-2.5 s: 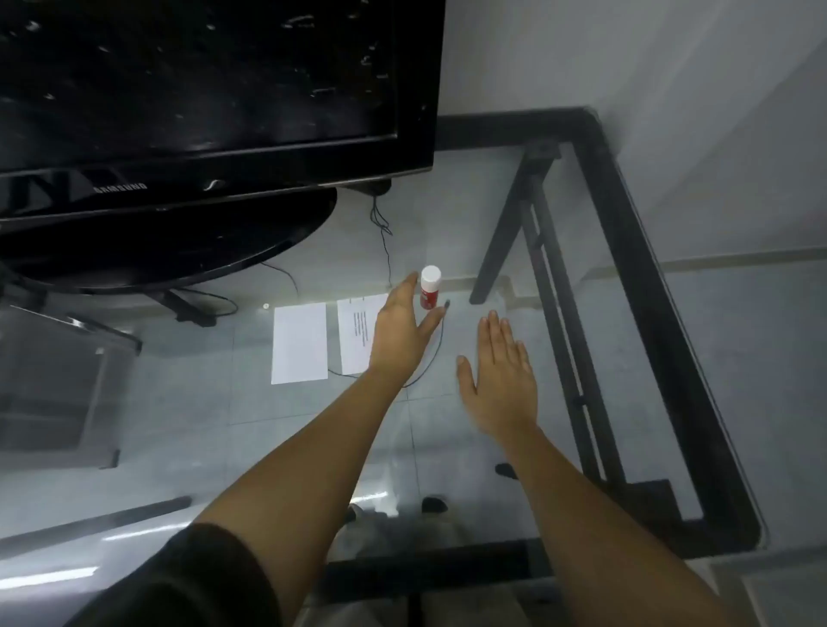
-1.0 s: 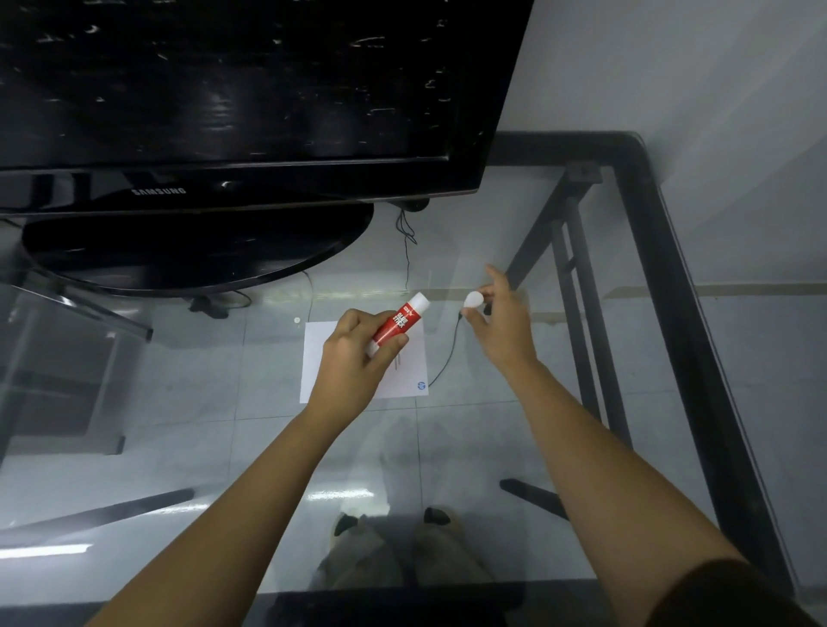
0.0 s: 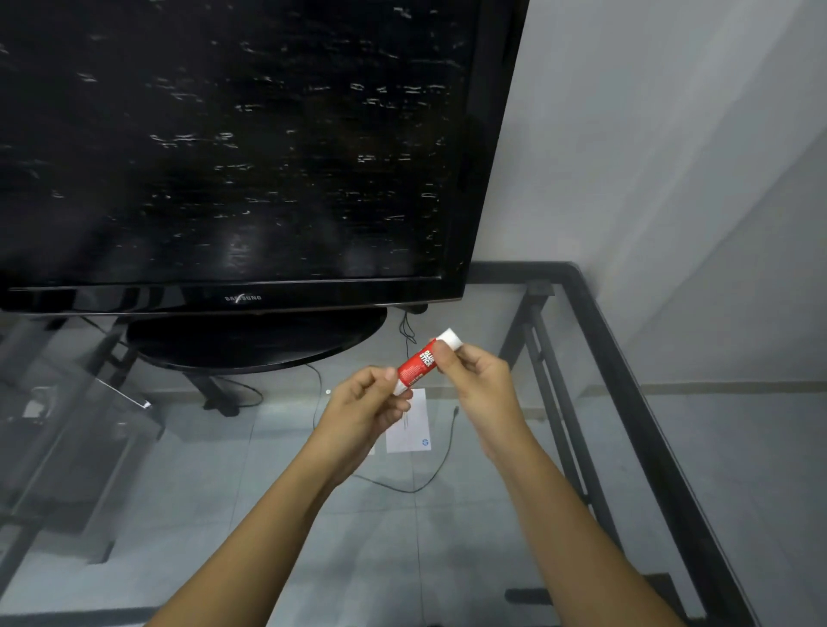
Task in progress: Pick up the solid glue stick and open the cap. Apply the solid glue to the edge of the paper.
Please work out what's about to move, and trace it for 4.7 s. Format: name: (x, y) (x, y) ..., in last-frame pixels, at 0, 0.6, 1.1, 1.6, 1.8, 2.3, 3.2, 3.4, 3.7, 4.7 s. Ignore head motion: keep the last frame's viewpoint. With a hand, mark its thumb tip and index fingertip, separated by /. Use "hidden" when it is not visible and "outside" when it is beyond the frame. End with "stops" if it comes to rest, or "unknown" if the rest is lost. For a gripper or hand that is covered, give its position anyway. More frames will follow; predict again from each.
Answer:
red and white glue stick: (425, 361) (420, 356) (416, 347) (416, 341) (416, 342) (404, 351) (359, 413) (362, 401) (368, 412) (388, 400)
left hand: (398, 372)/(404, 378) (391, 365)/(398, 370) (374, 346)/(395, 358) (387, 356)/(390, 350) (394, 368)/(389, 357) (394, 378)/(379, 357) (346, 403)/(355, 406) (351, 389)/(354, 397) (381, 420)/(379, 413) (398, 412)/(394, 405)
right hand: (433, 343)/(424, 353) (431, 338)/(422, 341) (430, 330)/(419, 331) (425, 331)/(417, 331) (425, 333)/(419, 338) (412, 343)/(407, 341) (418, 445)/(425, 412) (417, 445)/(424, 412) (416, 442)/(424, 412) (422, 438)/(426, 412)

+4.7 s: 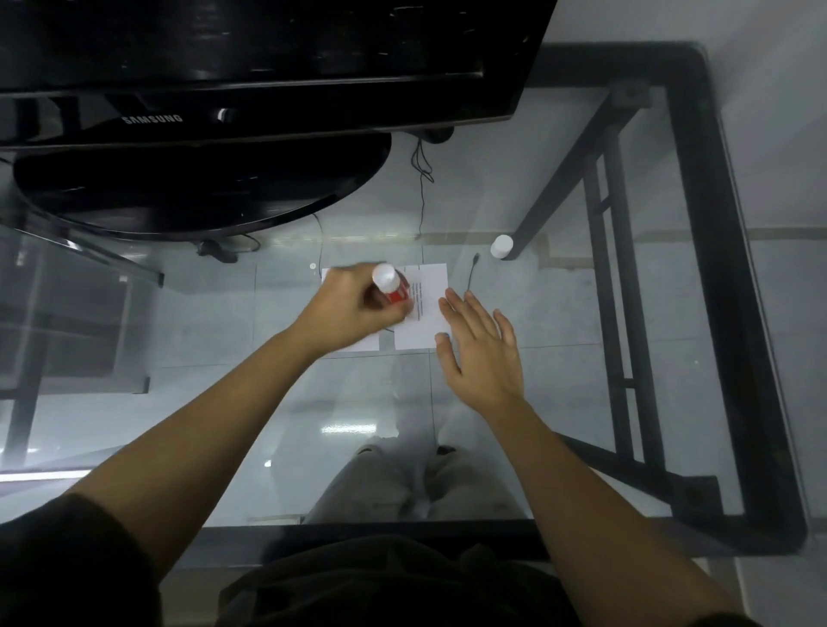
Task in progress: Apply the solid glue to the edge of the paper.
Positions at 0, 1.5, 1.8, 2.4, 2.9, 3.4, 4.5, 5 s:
red and white glue stick: (393, 287) (415, 248) (420, 317) (417, 248) (433, 301) (419, 242) (399, 213) (469, 219)
left hand: (408, 305)/(401, 293) (429, 272)/(423, 260) (432, 336)/(431, 318) (431, 266)/(426, 256) (443, 323)/(443, 307) (435, 259)/(426, 249) (405, 223)/(407, 221) (471, 246)/(466, 210)
right hand: (439, 333)/(446, 295) (443, 337)/(456, 291) (443, 336)/(468, 285) (443, 338)/(471, 296) (440, 337)/(458, 293) (445, 334)/(484, 278) (441, 337)/(491, 279) (441, 337)/(481, 281)

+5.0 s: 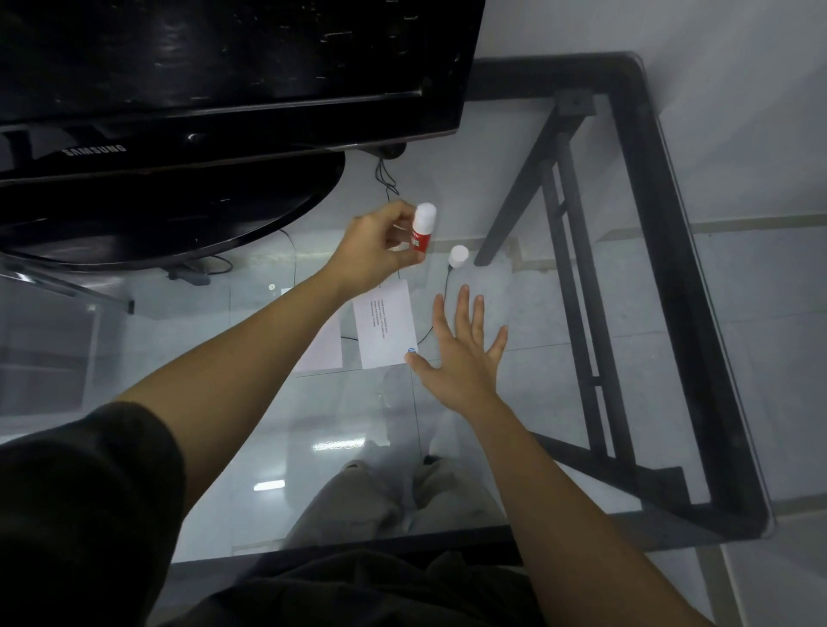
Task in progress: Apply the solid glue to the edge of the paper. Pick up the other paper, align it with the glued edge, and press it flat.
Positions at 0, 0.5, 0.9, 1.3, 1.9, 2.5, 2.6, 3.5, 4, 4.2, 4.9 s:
white paper with printed text: (385, 323) (385, 323) (385, 323) (386, 328) (388, 307) (438, 304) (447, 306) (393, 341) (382, 338) stops
blank white paper: (322, 345) (322, 345) (322, 345) (322, 345) (322, 345) (348, 344) (370, 345) (362, 359) hidden hidden hidden
left hand: (425, 257)/(418, 223) (405, 257)/(410, 212) (376, 333)/(352, 276) (377, 338)/(367, 301) (355, 304)/(338, 272) (340, 358)/(341, 331) (358, 358)/(359, 331) (357, 316)/(360, 322) (353, 313)/(346, 313) stops
right hand: (405, 348)/(441, 290) (405, 347)/(440, 291) (404, 349)/(440, 291) (405, 346)/(437, 291) (413, 311)/(421, 296) (452, 316)/(460, 301) (458, 317)/(466, 301) (400, 331)/(416, 301) (403, 302)/(408, 301) stops

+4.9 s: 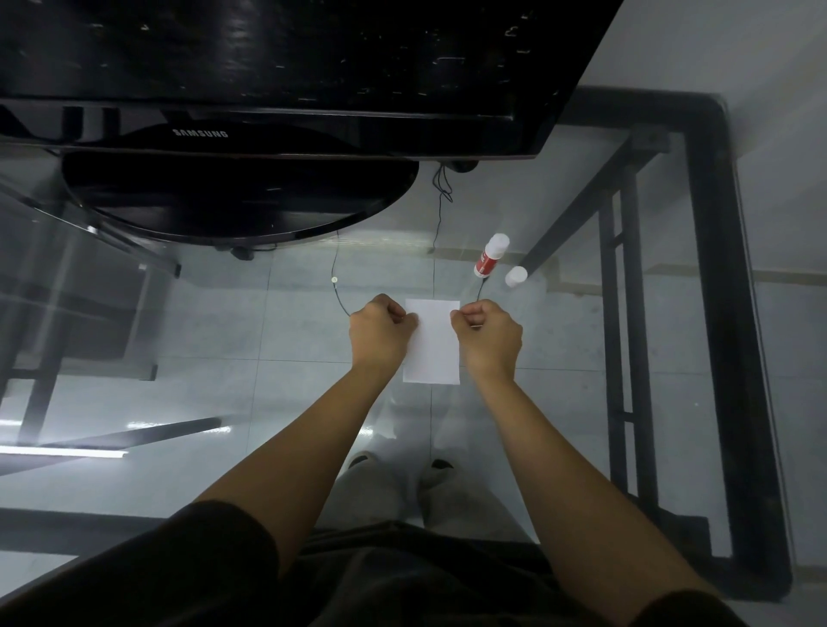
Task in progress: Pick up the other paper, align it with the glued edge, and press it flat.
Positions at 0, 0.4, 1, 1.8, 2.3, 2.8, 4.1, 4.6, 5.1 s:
left hand: (408, 314)/(400, 316) (409, 313)/(401, 317) (412, 312)/(396, 320) (400, 402)/(429, 349) (419, 350)/(420, 304) stops
right hand: (459, 310)/(463, 312) (459, 307)/(465, 311) (444, 356)/(453, 301) (443, 355)/(454, 300) (444, 355)/(454, 300) (445, 375)/(452, 322) (440, 381)/(446, 326) (451, 360)/(457, 308) (454, 344)/(462, 296)

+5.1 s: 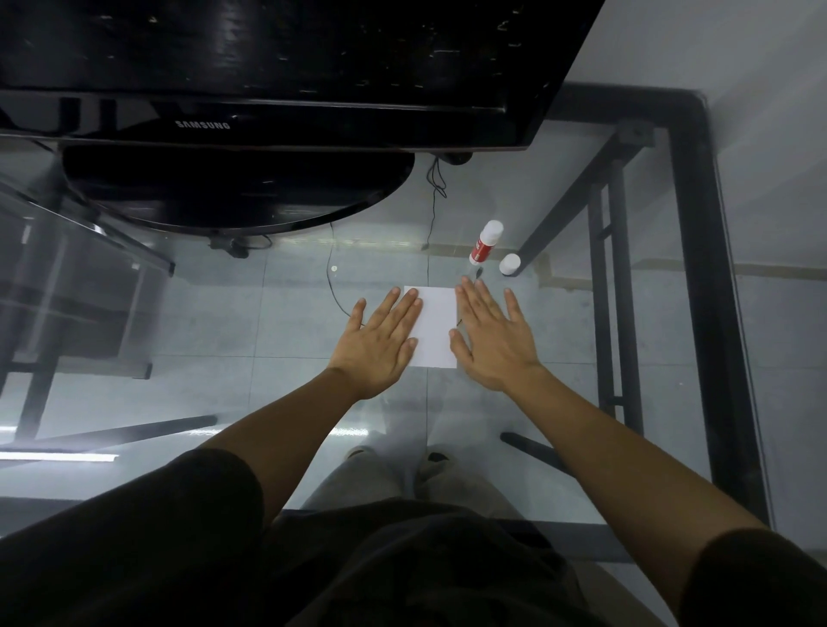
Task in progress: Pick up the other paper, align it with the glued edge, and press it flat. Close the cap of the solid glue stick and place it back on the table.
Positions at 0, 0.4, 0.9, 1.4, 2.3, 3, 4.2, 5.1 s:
red and white glue stick: (485, 243) (485, 243) (485, 243) (485, 243) (485, 243) (482, 241) (459, 229) (478, 216)
left hand: (413, 338)/(413, 295) (422, 347)/(427, 303) (422, 320)/(439, 282) (420, 340)/(405, 295) (423, 306)/(405, 264) (490, 250)/(481, 239) (414, 245)/(418, 256) (429, 215)/(443, 230)
right hand: (450, 329)/(458, 283) (444, 344)/(452, 293) (445, 343)/(452, 293) (442, 345)/(452, 294) (468, 331)/(489, 288) (486, 326)/(507, 289) (489, 204)/(476, 211) (529, 191)/(515, 188)

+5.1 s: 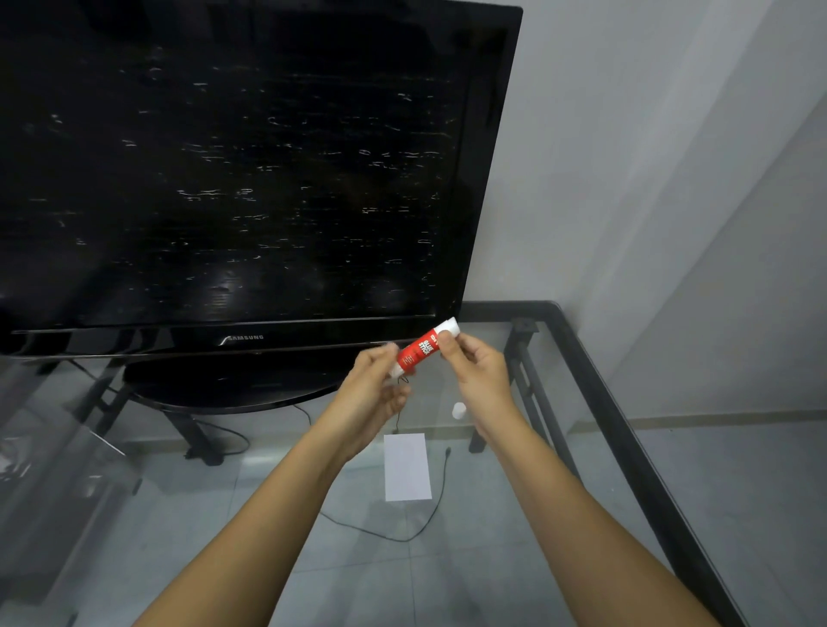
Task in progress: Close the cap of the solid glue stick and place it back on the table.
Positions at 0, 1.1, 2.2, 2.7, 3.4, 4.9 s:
red and white glue stick: (421, 349) (410, 354) (416, 348) (402, 357) (406, 350) (426, 391)
white glue stick cap: (459, 410) (459, 410) (459, 410) (456, 410) (438, 335) (436, 371)
left hand: (398, 351)/(406, 361) (380, 349)/(398, 390) (405, 376)/(390, 351) (394, 380)/(381, 362) (397, 375)/(387, 357) (378, 410)/(367, 386)
right hand: (440, 333)/(435, 334) (430, 340)/(431, 337) (433, 334)/(431, 336) (452, 396)/(453, 380) (441, 336)/(434, 326) (430, 381)/(435, 373)

